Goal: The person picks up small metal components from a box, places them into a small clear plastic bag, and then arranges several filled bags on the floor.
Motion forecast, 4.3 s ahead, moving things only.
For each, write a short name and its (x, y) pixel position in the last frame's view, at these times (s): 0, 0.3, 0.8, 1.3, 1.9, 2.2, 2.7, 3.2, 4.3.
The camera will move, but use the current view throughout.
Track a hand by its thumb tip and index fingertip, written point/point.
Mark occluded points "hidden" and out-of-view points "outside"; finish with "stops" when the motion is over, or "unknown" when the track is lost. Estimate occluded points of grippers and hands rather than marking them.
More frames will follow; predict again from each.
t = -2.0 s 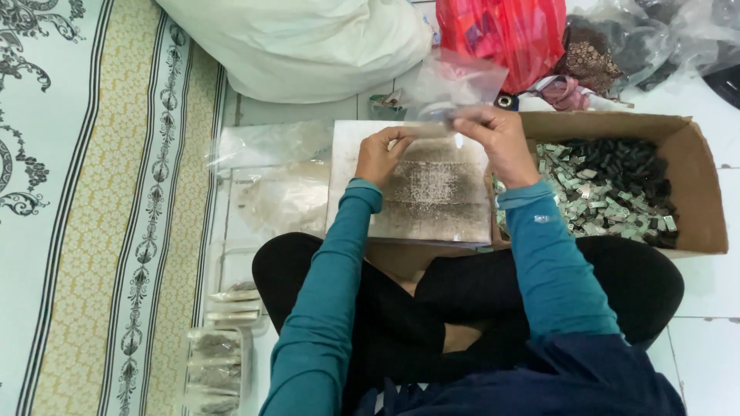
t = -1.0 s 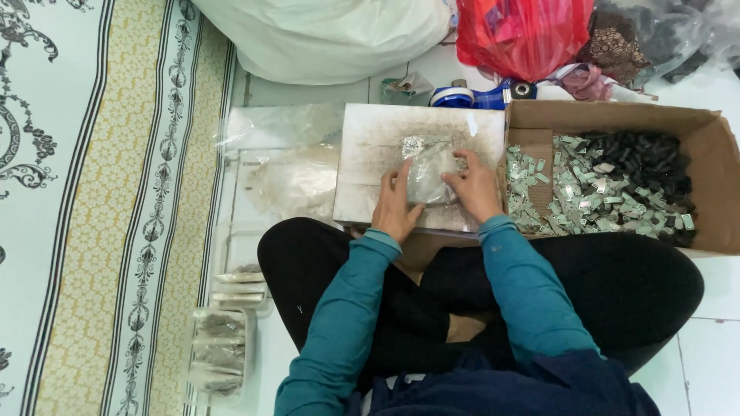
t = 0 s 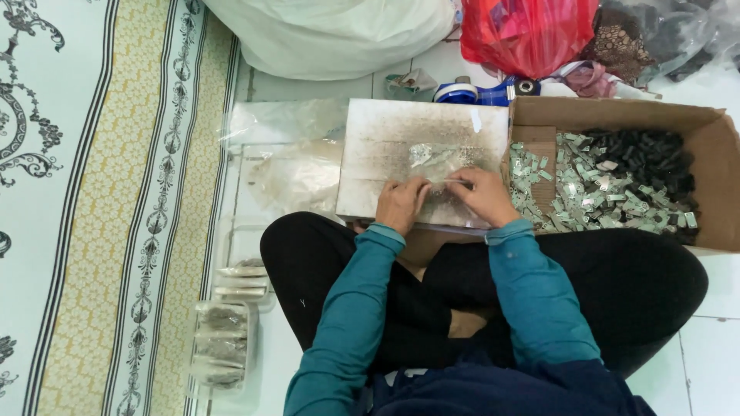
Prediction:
left hand: (430, 188)/(425, 186) (426, 170)/(418, 170) (425, 177)/(425, 179) (429, 183)/(426, 181) (422, 181)/(419, 172) (425, 171)/(419, 170) (418, 171)/(428, 168) stops
right hand: (449, 185)/(446, 182) (454, 173)/(456, 166) (455, 173)/(448, 173) (452, 181)/(450, 178) (449, 181)/(451, 171) (450, 170)/(455, 168) (446, 171)/(462, 165) (498, 87)/(499, 87) (501, 91)/(499, 78)

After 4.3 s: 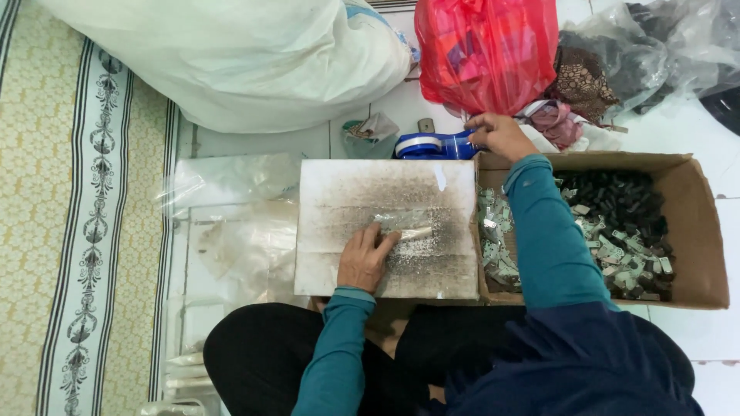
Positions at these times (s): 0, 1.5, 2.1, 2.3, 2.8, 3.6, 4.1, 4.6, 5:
small clear plastic bag of metal parts: (407, 230) (411, 228) (396, 224) (394, 223) (405, 220) (400, 215) (217, 275) (224, 318) (220, 324)
left hand: (383, 236)/(393, 237) (392, 238)/(397, 235) (393, 237)/(395, 237) (392, 236)/(393, 238) (398, 241)/(396, 238) (377, 213)/(382, 214) (194, 269)/(196, 266) (208, 317)/(209, 317) (210, 326)/(217, 325)
right hand: (469, 140)/(466, 124) (443, 155)/(434, 137) (416, 224)/(404, 217) (416, 225)/(406, 215) (422, 222)/(409, 184) (409, 220)/(411, 208) (217, 280)/(221, 270) (229, 318)/(230, 319) (202, 329)/(196, 328)

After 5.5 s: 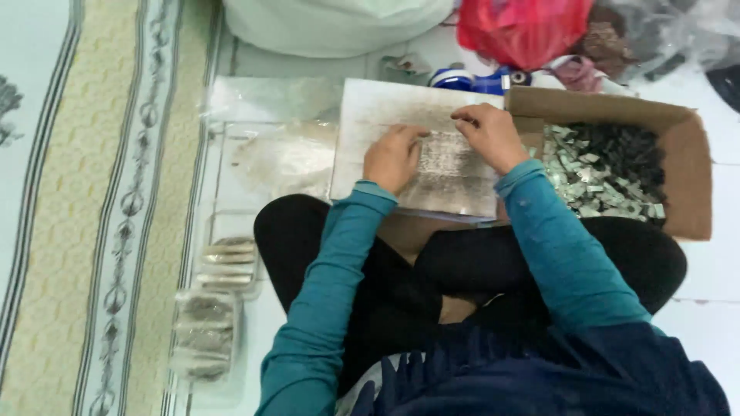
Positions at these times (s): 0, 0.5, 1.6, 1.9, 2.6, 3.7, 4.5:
left hand: (416, 145)/(426, 134) (499, 170)/(508, 155) (502, 157)/(507, 140) (496, 156)/(502, 140) (499, 171)/(515, 143) (484, 174)/(486, 166) (495, 161)/(508, 149)
right hand: (457, 121)/(453, 114) (523, 148)/(522, 135) (494, 175)/(496, 164) (489, 177)/(493, 163) (546, 159)/(532, 149) (505, 179)/(501, 174) (522, 158)/(515, 153)

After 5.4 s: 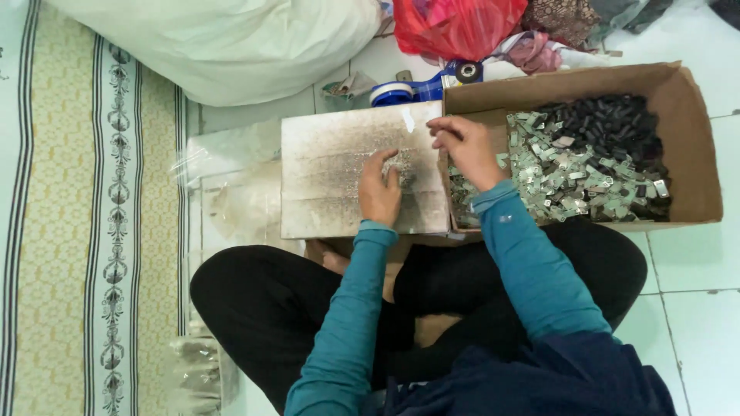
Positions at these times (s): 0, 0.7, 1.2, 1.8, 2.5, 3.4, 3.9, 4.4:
small stack of silver metal plates: (392, 172) (369, 162) stops
small bunch of silver metal plates: hidden hidden (473, 136) (383, 150) (364, 153) stops
long row of silver metal plates: hidden hidden hidden hidden hidden (369, 174) (347, 160) (347, 160)
left hand: (394, 169)/(395, 150) (474, 157)/(470, 140) (473, 137)/(473, 132) (386, 149)/(384, 132) (481, 166)/(477, 160) (371, 174)/(370, 158) (473, 167)/(473, 151) (477, 166)/(469, 158)
right hand: (440, 134)/(429, 121) (486, 142)/(478, 134) (480, 137)/(477, 131) (437, 138)/(425, 130) (493, 161)/(485, 153) (403, 162)/(392, 142) (494, 139)/(491, 125) (487, 162)/(491, 156)

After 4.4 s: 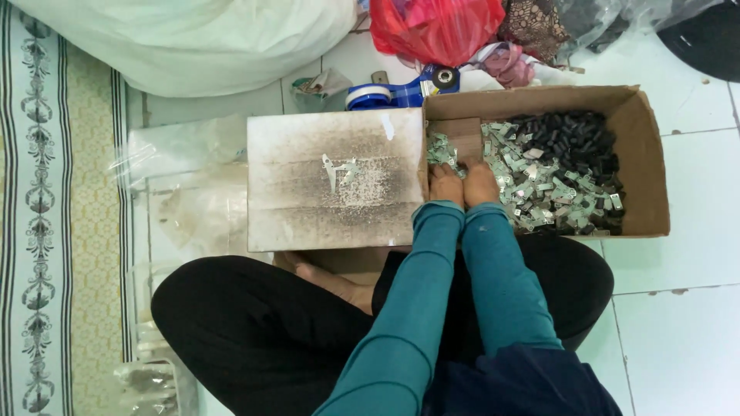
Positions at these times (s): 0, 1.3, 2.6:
left hand: (451, 176)/(443, 167) (455, 207)/(462, 184) (452, 211)/(449, 210)
right hand: (463, 175)/(466, 168) (458, 161)/(461, 156) (444, 175)/(442, 172)

